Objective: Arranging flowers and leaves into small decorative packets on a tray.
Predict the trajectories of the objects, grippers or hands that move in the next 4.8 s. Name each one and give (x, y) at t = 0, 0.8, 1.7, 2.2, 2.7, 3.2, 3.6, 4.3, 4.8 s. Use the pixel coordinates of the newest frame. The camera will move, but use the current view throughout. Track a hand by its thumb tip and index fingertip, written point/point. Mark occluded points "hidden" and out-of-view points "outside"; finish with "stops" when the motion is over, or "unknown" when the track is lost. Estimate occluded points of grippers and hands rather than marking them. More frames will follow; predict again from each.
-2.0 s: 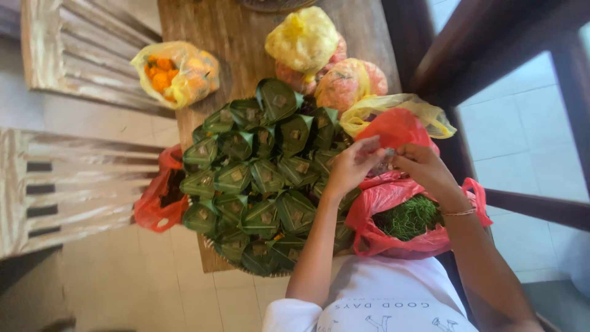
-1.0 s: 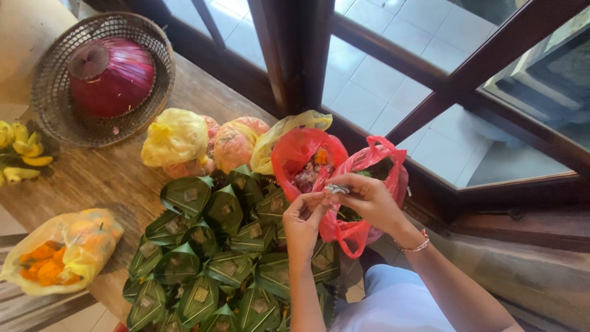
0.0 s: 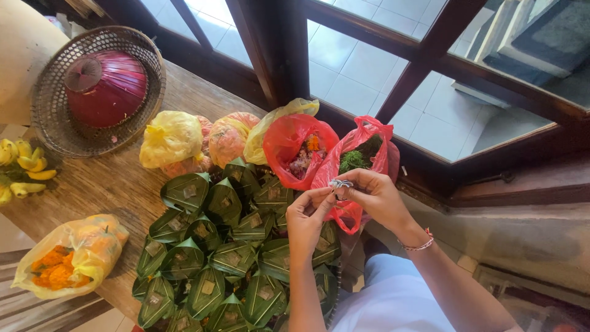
small pale flower sprig: (340, 185) (342, 195) (332, 199) (336, 206) (328, 212) (320, 213) (318, 214) (317, 215) (330, 214)
left hand: (331, 197)/(330, 189) (335, 206)/(334, 199) (325, 211)/(324, 203) (329, 217)/(327, 209) (321, 224)/(316, 212) (312, 228)/(307, 215) (313, 229)/(307, 216) (314, 230)/(308, 218) (321, 226)/(313, 213)
right hand: (343, 190)/(337, 182) (345, 199)/(339, 192) (335, 204)/(328, 196) (340, 208)/(333, 199) (332, 215)/(322, 204) (322, 218)/(312, 208) (321, 218)/(310, 208) (320, 218)/(310, 208) (335, 214)/(324, 203)

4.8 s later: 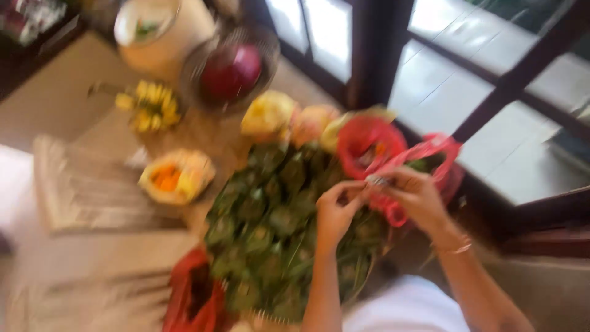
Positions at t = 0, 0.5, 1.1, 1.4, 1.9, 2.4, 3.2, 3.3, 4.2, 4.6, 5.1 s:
small pale flower sprig: (376, 182) (370, 218) (365, 229) (363, 234) stops
white flower cluster: hidden hidden hidden hidden (360, 160) (358, 163) (350, 178) (345, 181) (319, 252) (321, 269) (315, 287)
small white flower piece: hidden hidden hidden hidden hidden hidden hidden hidden (344, 259) (335, 268) (337, 262)
left hand: (367, 194)/(363, 185) (350, 217)/(345, 207) (365, 166)/(366, 162) (361, 156)/(362, 154) (357, 146)/(358, 145) (352, 152)/(348, 149) (346, 166)/(348, 162) (344, 170)/(344, 165) (313, 255)/(306, 246) (312, 274)/(304, 263) (298, 291)/(293, 286)
right hand: (380, 187)/(374, 178) (377, 216)/(370, 209) (376, 169)/(374, 165) (370, 165)/(371, 164) (369, 149)/(370, 143) (367, 148)/(370, 145) (356, 166)/(355, 162) (352, 172)/(350, 166) (335, 258)/(332, 251) (324, 270)/(327, 265) (291, 285)/(288, 280)

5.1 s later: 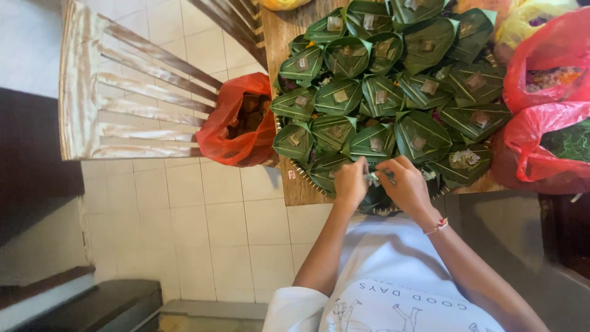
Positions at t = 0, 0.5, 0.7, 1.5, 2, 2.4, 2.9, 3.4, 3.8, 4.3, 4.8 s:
white and yellowish flower cluster: hidden hidden hidden hidden (551, 85) outside outside (543, 143) (482, 150) (433, 156) (339, 151)
red plastic bag of mixed flowers: (551, 66) (551, 66) (551, 66) (559, 78) (572, 73) (557, 72) stops
left hand: (367, 178)/(366, 171) (380, 170)/(377, 158) (467, 129)/(464, 117) (581, 111)/(555, 111) (582, 108)/(559, 110) outside (580, 123)/outside (527, 152)/(540, 125) (484, 158)/(490, 143) (440, 156)/(434, 153) (343, 147)/(341, 142)
right hand: (379, 175)/(379, 167) (412, 161)/(412, 155) (504, 124)/(506, 117) (563, 79)/(571, 72) (557, 79)/(562, 77) outside outside (547, 149)/(531, 140) (494, 158)/(488, 148) (447, 165)/(446, 156) (395, 165)/(393, 161)

